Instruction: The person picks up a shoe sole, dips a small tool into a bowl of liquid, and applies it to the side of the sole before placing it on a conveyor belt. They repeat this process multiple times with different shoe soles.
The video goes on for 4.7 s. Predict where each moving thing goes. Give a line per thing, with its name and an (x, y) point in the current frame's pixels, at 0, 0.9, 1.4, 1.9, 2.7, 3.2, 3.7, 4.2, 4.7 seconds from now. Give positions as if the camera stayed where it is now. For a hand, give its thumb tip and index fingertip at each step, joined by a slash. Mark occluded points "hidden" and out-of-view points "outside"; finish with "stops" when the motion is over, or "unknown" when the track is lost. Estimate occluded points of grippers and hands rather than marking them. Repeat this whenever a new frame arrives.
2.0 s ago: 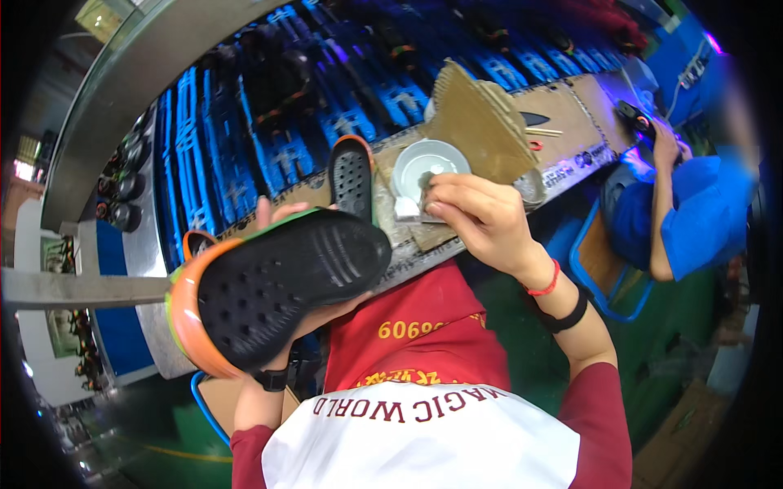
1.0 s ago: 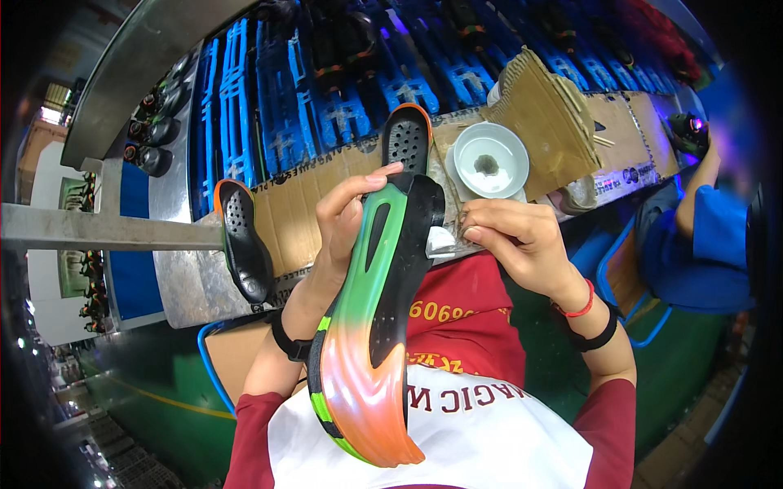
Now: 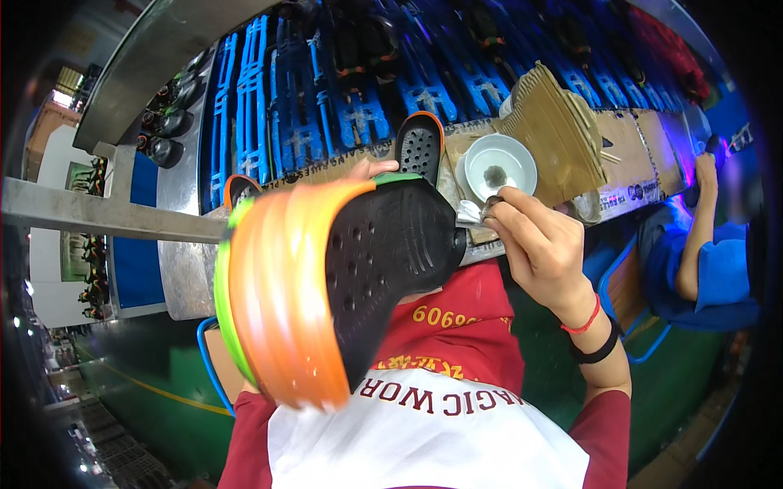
black sole with orange and green trim: (336, 281) (401, 159) (403, 139) hidden hidden hidden hidden hidden hidden
black sole with orange and green trim: (420, 148) (420, 148) (420, 148) (420, 148) (405, 190) (377, 178) (355, 285) (383, 319) (375, 315)
small metal clip applicator with white pad: (476, 214) (456, 194) (460, 202) (579, 198) (498, 184) (496, 182) (465, 220) (460, 240) (458, 241)
left hand: (411, 242)/(398, 181) (432, 295)/(371, 156) (435, 284)/(367, 152) unknown
right hand: (495, 222)/(500, 211) (480, 201)/(483, 191) (484, 216)/(483, 203) (603, 195)/(604, 190) (503, 180)/(504, 175) (506, 181)/(506, 173) (487, 220)/(490, 211) (481, 238)/(481, 228) (479, 239)/(478, 230)

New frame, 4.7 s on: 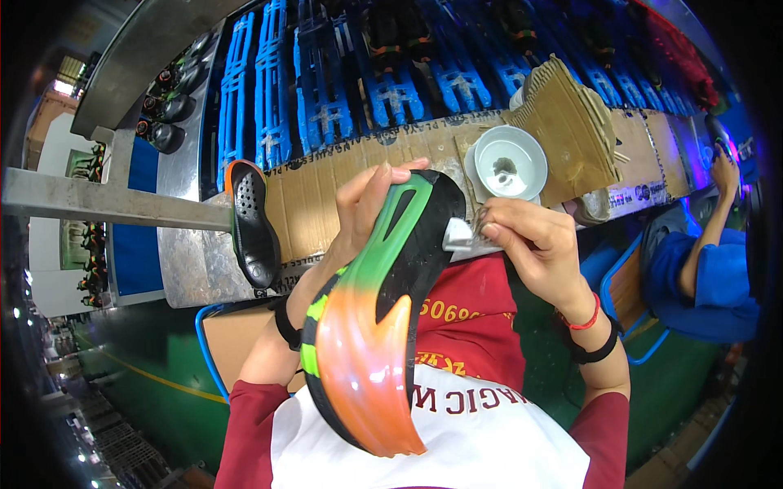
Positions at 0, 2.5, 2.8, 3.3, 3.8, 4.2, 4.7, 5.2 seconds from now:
black sole with orange and green trim: (379, 308) outside hidden hidden hidden hidden hidden hidden
black sole with orange and green trim: (253, 225) (253, 225) (255, 223) (257, 220) (231, 219) (240, 209) (301, 187) (352, 265)
small metal clip applicator with white pad: (466, 233) (582, 201) (585, 209) (515, 172) (503, 174) (506, 173) (511, 179) (476, 226)
left hand: (429, 210)/(384, 164) (269, 60)/(397, 16) unknown
right hand: (488, 233)/(487, 223) (605, 200)/(607, 195) (608, 206)/(607, 201) (532, 174)/(535, 170) (508, 175)/(510, 170) (514, 174)/(517, 169) (532, 190)/(536, 181) (497, 229)/(499, 217)

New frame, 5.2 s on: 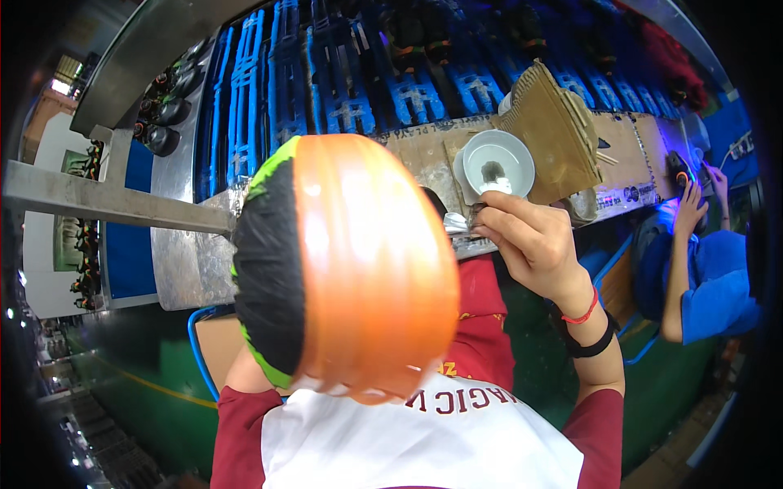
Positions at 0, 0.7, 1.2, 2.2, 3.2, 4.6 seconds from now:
black sole with orange and green trim: (343, 263) (349, 163) (362, 160) (367, 313) (379, 302) outside
small metal clip applicator with white pad: (464, 225) (462, 226) (458, 213) (441, 251) (427, 246) hidden
left hand: (300, 172)/(376, 178) (416, 308)/(401, 203) (421, 311)/(382, 173) (317, 240)/(363, 215) (387, 239)/(362, 191) (392, 283)/(387, 245)
right hand: (485, 228)/(486, 216) (483, 232)/(487, 219) (481, 222)/(487, 208) (466, 247)/(466, 238) (452, 243)/(452, 232) (576, 168)/(578, 164)

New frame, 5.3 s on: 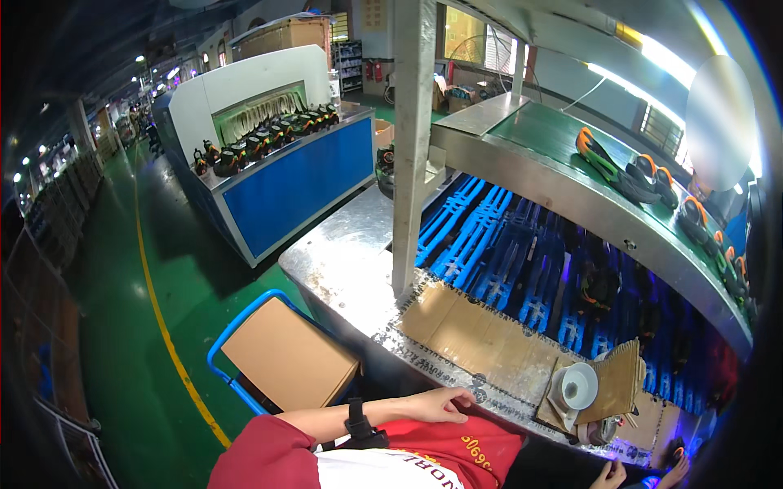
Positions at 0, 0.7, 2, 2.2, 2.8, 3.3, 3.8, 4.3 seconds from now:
left hand: (462, 420)/(472, 400) (427, 411)/(435, 393) (442, 350)/(432, 353) (439, 354)/(423, 357) (437, 354)/(425, 358) (437, 355)/(425, 359) (439, 358)/(428, 361) (438, 362)/(431, 362)
right hand: (608, 459)/(616, 457) (559, 470)/(564, 465) (522, 479)/(525, 474) (533, 476)/(535, 468) (558, 439)/(551, 455) (741, 297)/(742, 303) unknown

